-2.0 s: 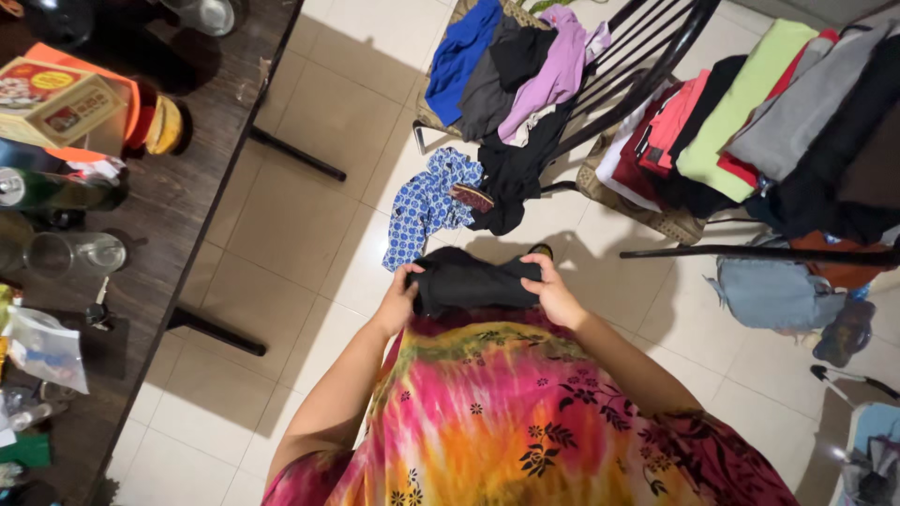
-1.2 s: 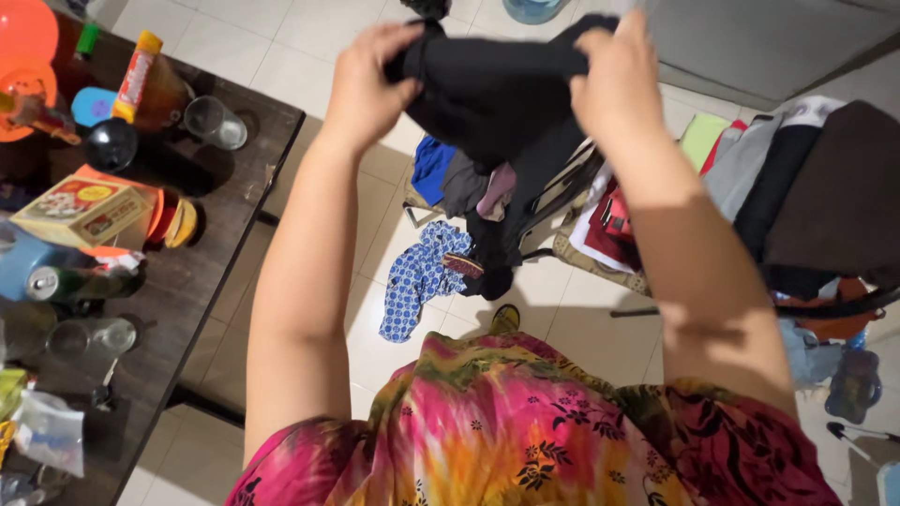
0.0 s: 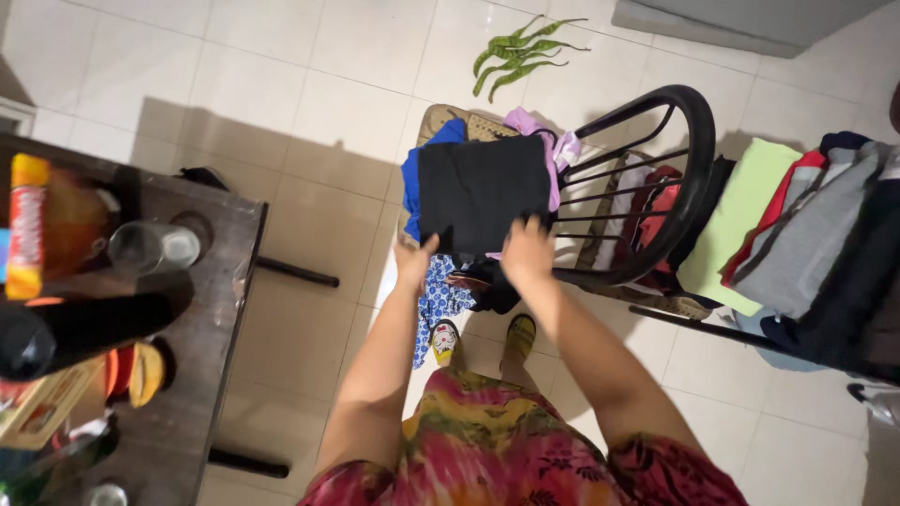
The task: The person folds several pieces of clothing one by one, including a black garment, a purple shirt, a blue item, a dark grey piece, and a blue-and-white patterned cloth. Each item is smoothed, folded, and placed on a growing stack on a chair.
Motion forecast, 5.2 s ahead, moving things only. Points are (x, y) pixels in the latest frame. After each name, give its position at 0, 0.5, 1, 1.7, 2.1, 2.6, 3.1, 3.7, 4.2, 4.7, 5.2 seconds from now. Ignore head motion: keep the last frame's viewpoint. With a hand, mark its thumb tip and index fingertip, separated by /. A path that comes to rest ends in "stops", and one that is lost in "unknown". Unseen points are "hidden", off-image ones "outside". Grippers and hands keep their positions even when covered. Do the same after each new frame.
folded black garment: (482, 193) (482, 199) (485, 197) (503, 294) (514, 334) (459, 347) (369, 347) (355, 337) (366, 328) (348, 301) (404, 227)
purple shirt with white collar: (546, 145) (546, 145) (546, 145) (546, 145) (546, 145) (546, 145) (546, 145) (546, 145) (521, 177) (506, 198) (505, 255)
bunch of blue and dark grey clothes: (419, 162) (419, 162) (419, 162) (419, 162) (419, 162) (419, 162) (419, 162) (459, 190) (461, 209) (457, 334) (475, 400)
left hand: (434, 234)/(402, 232) (448, 233)/(469, 242) (451, 221)/(460, 213) (394, 313)/(441, 267) (439, 334)/(477, 312) (424, 365)/(438, 352) (358, 368)/(353, 349) (349, 360)/(342, 344) (359, 351)/(352, 334) (351, 335)/(336, 318) (397, 256)/(385, 232)
right hand: (509, 242)/(518, 225) (495, 299)/(492, 299) (511, 284)/(503, 282) (604, 357)/(534, 324) (563, 374)/(533, 354) (498, 371)/(481, 359) (435, 265)/(476, 230) (451, 221)/(501, 182) (473, 229)/(503, 201) (480, 360)/(476, 339) (493, 407)/(484, 397)

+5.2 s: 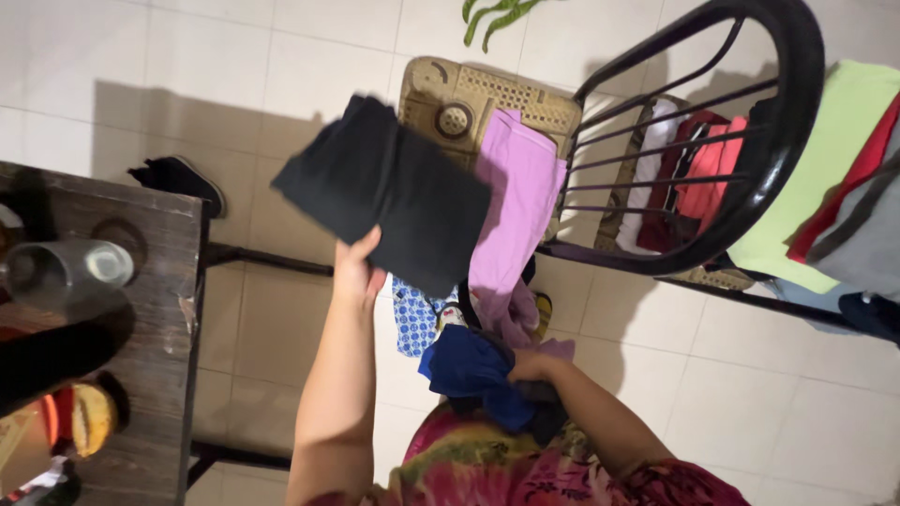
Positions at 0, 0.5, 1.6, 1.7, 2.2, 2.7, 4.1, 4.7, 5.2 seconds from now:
folded black garment: (387, 194) (507, 138) (517, 140) stops
purple shirt with white collar: (513, 218) (517, 300) (469, 341) (453, 335) (405, 300) (448, 337) outside outside (574, 438)
bunch of blue and dark grey clothes: (485, 377) (494, 413) (467, 420) (470, 408) (510, 284) (559, 287) stops
left hand: (380, 233)/(364, 201) (480, 171)/(492, 158) (441, 353)/(449, 351) (418, 346)/(428, 338) (394, 341)/(401, 324) (404, 329)/(414, 303) (545, 435)/(541, 381) (648, 459)/(660, 448) (536, 390)/(530, 363)
right hand: (506, 385)/(495, 374) (526, 431)/(525, 432) (512, 416)/(494, 394) (505, 399)/(486, 364) (492, 345)/(483, 319) (487, 321)/(482, 298) (562, 416)/(579, 313) (597, 365)/(594, 320) (593, 294)/(589, 280)

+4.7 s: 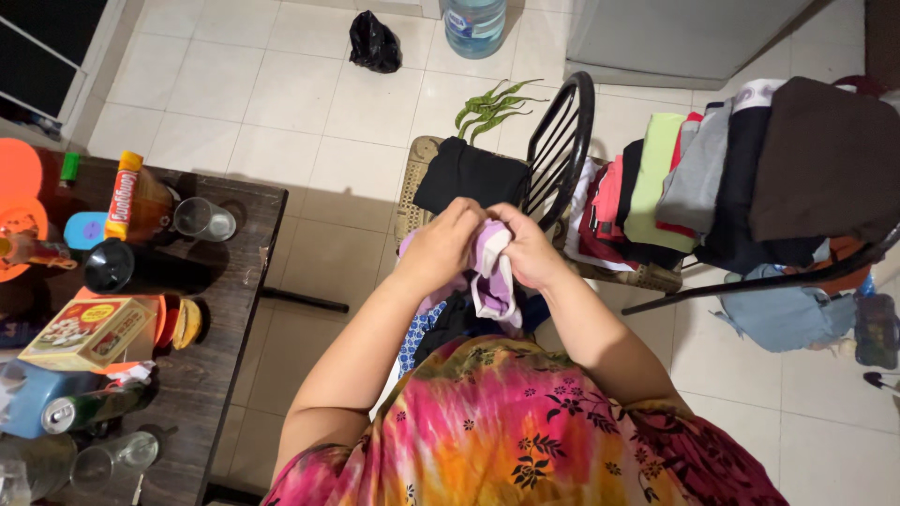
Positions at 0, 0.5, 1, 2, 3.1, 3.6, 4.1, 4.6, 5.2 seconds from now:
purple shirt with white collar: (485, 267) (454, 237) (487, 241) (467, 269) (503, 263) (495, 277) (490, 275) (462, 267) (444, 275)
left hand: (480, 229)/(481, 218) (424, 179)/(424, 176) (413, 222)/(392, 196) (394, 217)/(397, 218) (454, 264)/(462, 228) (472, 264)/(467, 254) (455, 267)/(463, 252) (416, 245)/(432, 235) (408, 241)/(428, 230)
right hand: (483, 240)/(480, 218) (511, 256)/(508, 248) (582, 198)/(583, 206) (574, 296)/(564, 291) (504, 261)/(502, 252) (498, 276)/(512, 264) (509, 253)/(529, 249) (525, 257)/(508, 246) (475, 312)/(495, 298)

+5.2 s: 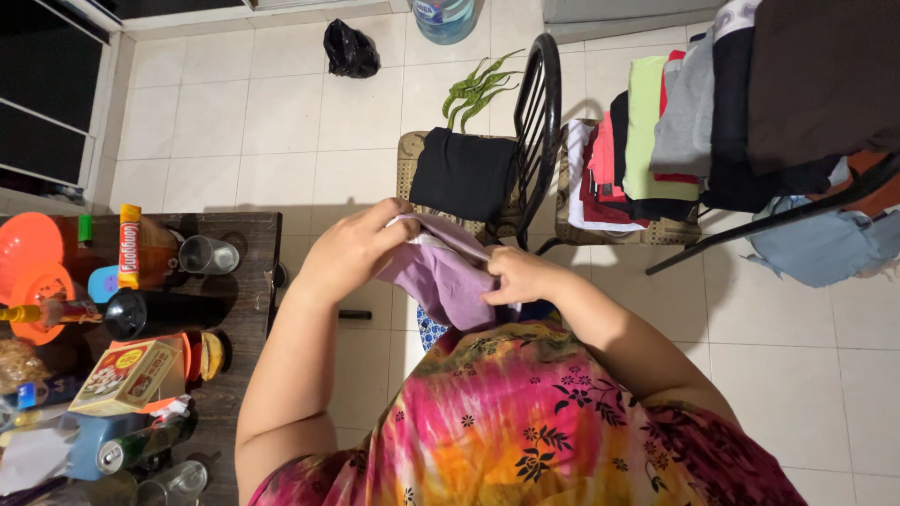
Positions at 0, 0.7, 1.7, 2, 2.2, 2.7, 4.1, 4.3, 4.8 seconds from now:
purple shirt with white collar: (443, 270) (420, 226) (402, 247) (404, 254) (410, 261) (410, 262) (478, 222) (498, 232) (549, 218)
left hand: (395, 243)/(412, 230) (362, 215)/(370, 204) (346, 252)/(353, 241) (350, 258)/(357, 245) (343, 257)/(349, 245) (350, 271)/(357, 258) (336, 210)/(331, 202) (368, 227)/(349, 190) (406, 327)/(393, 306)
right hand: (484, 301)/(503, 284) (466, 298)/(484, 292) (460, 292)/(450, 258) (464, 300)/(428, 288) (454, 292)/(435, 264) (475, 280)/(465, 254) (582, 217)/(586, 200) (613, 217)/(602, 192) (646, 146)/(616, 150)

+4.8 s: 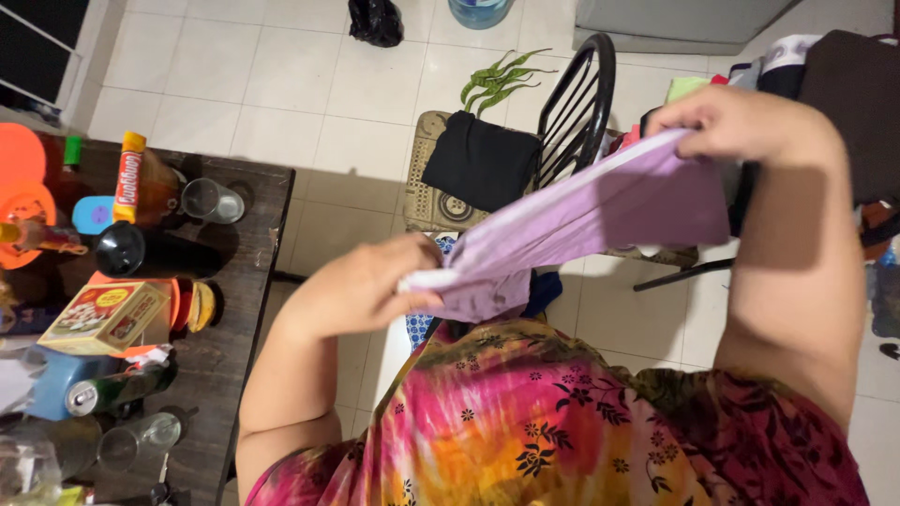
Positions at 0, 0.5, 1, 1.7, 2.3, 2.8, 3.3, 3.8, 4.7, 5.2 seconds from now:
purple shirt with white collar: (584, 214) (469, 289) (427, 262) (423, 227) (441, 139) (448, 174) (458, 194) (449, 159) (452, 177) (456, 117)
left hand: (438, 302)/(424, 281) (434, 309)/(435, 287) (374, 275)/(368, 256) (339, 189)/(321, 183) (336, 41)/(342, 27) (417, 269)/(430, 257) (428, 289)/(442, 282) (406, 131)/(406, 118) (411, 225)/(414, 223) (390, 136)/(397, 121)
right hand: (680, 156)/(649, 156) (441, 225)/(437, 219) (480, 278)/(462, 254) (510, 222)/(502, 191) (505, 121)/(514, 108) (503, 216)/(503, 208) (511, 266)/(503, 259) (505, 193)/(519, 179) (493, 201)/(497, 196) (508, 137)/(509, 126)

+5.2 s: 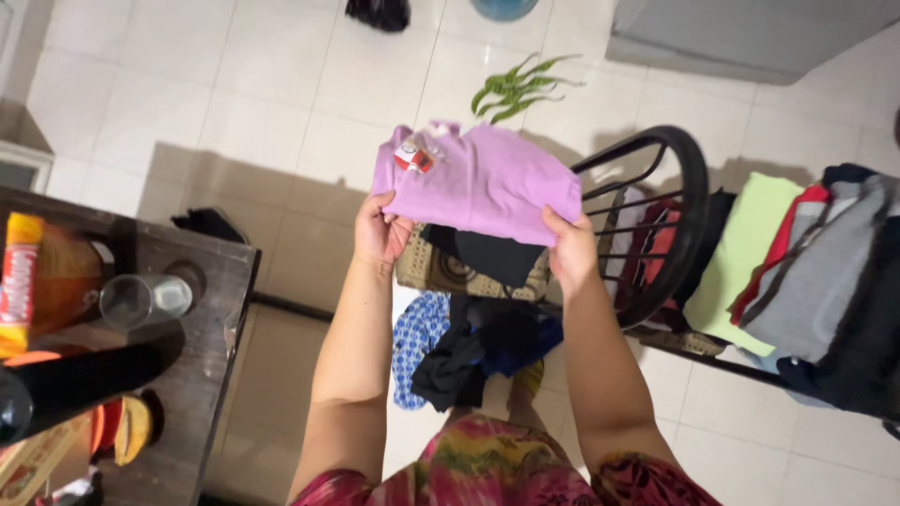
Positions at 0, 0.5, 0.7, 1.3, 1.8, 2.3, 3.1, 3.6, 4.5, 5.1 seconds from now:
purple shirt with white collar: (478, 183) (498, 214) (495, 222) (488, 219) (491, 210) (493, 243) (503, 216) (493, 224) stops
crumpled black garment: (453, 363) (453, 363) (453, 363) (453, 363) (453, 363) (453, 363) (453, 363) (453, 363) (466, 367) (457, 395)
left hand: (385, 198)/(395, 179) (435, 263)/(428, 255) (437, 276)/(435, 267) (429, 284)/(448, 256) (423, 253)/(440, 227) (425, 280)/(436, 273) (492, 229)/(498, 202) (446, 263)/(445, 238) (437, 350)/(443, 343) (444, 364)/(452, 353)
right hand: (544, 210)/(545, 192) (526, 279)/(549, 269) (515, 288)/(552, 274) (503, 292)/(495, 269) (514, 261)/(511, 235) (524, 297)/(523, 293) (494, 240)/(507, 214) (486, 297)/(484, 289) (488, 359)/(491, 360) (450, 455)/(459, 458)

